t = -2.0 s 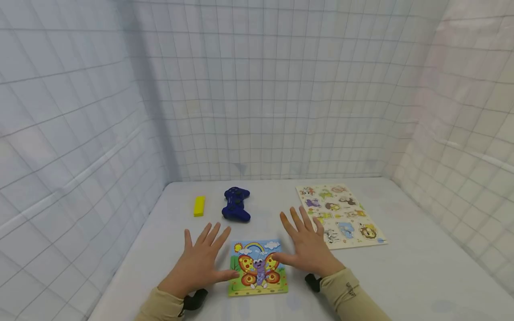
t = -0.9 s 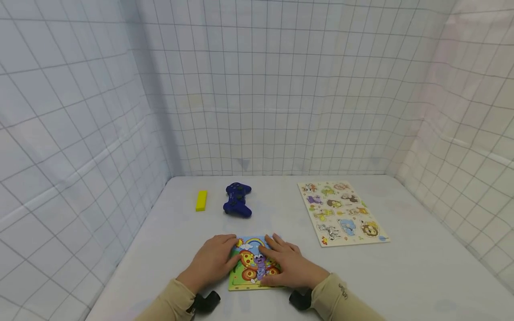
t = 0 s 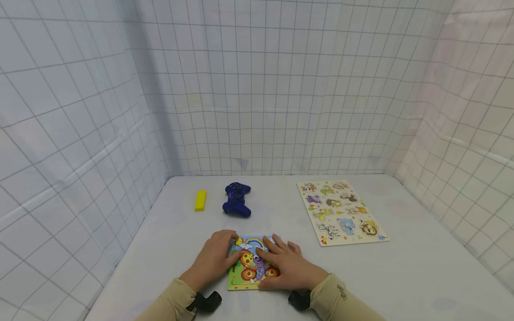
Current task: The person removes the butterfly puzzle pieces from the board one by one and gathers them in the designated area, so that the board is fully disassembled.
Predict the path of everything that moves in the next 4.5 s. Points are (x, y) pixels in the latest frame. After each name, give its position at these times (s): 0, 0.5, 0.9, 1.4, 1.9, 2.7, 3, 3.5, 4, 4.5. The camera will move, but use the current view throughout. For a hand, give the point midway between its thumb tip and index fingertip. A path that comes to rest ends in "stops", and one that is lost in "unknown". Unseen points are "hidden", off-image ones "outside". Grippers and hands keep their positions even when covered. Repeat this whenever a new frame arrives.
sun puzzle piece: (241, 244) (241, 243) (225, 232) (193, 238) (188, 244) stops
left hand: (233, 245) (234, 243) (216, 227) (183, 233) (179, 241) (181, 242) (203, 231) (244, 244) stops

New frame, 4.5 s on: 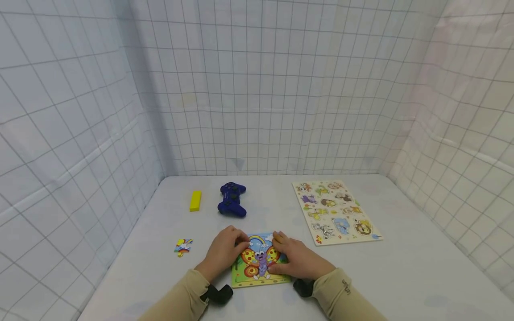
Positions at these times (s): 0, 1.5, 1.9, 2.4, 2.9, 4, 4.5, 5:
rainbow puzzle piece: (258, 241) (257, 240) (239, 237) (204, 242) stops
left hand: (241, 243) (241, 237) (221, 234) (188, 237) (187, 245) stops

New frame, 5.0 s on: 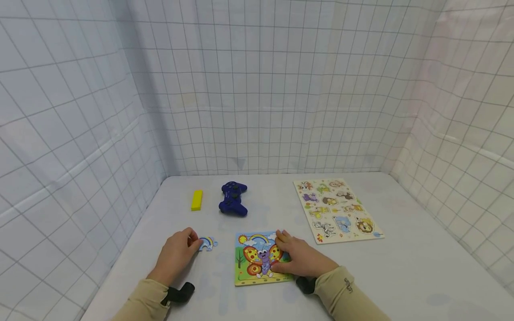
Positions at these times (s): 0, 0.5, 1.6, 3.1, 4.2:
cloud puzzle piece: (273, 237) (273, 237) (273, 237) (276, 240) (237, 233)
left hand: (191, 242) (192, 243) (263, 248) (264, 247) (226, 236)

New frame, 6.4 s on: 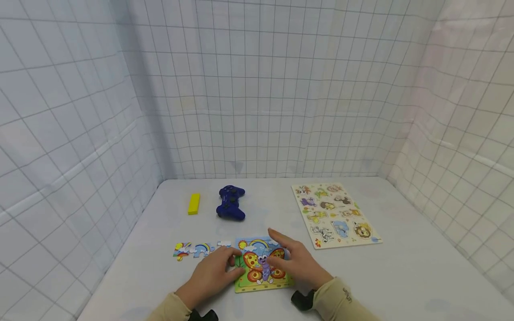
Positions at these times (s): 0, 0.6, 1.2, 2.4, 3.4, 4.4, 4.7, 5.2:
green puzzle piece with tree and yellow wing: (247, 260) (246, 261) (247, 261) (247, 259) (208, 257) (178, 270) stops
left hand: (236, 264) (236, 263) (236, 261) (237, 261) (196, 258) (166, 272) stops
right hand: (259, 245) (246, 271) stops

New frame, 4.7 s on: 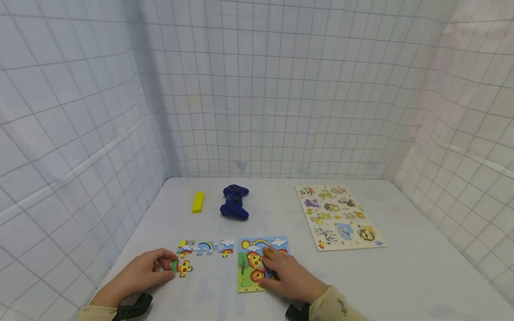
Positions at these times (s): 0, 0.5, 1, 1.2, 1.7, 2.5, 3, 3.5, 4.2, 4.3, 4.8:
purple butterfly face puzzle piece: hidden hidden hidden hidden (265, 262) (266, 261) (266, 259) (203, 266) stops
left hand: (169, 268) (169, 266) (176, 255) (213, 253) (250, 257) (252, 253) (252, 251) (195, 254) (193, 259) stops

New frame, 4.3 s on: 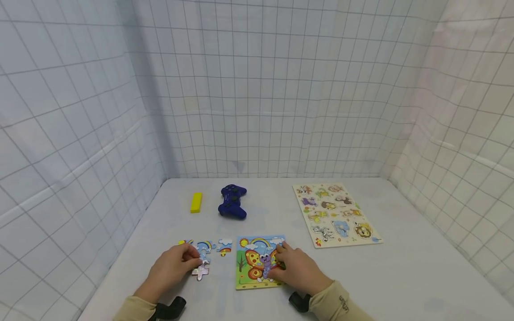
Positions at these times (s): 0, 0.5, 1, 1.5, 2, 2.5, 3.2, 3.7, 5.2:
left hand: (192, 259) (192, 259) (192, 259) (193, 258) (192, 261) (192, 260) (248, 255) (259, 258) (260, 251)
right hand: (261, 267) (261, 267) (261, 267) (260, 267) (260, 267) (260, 266) (261, 266) (269, 252) (269, 255)

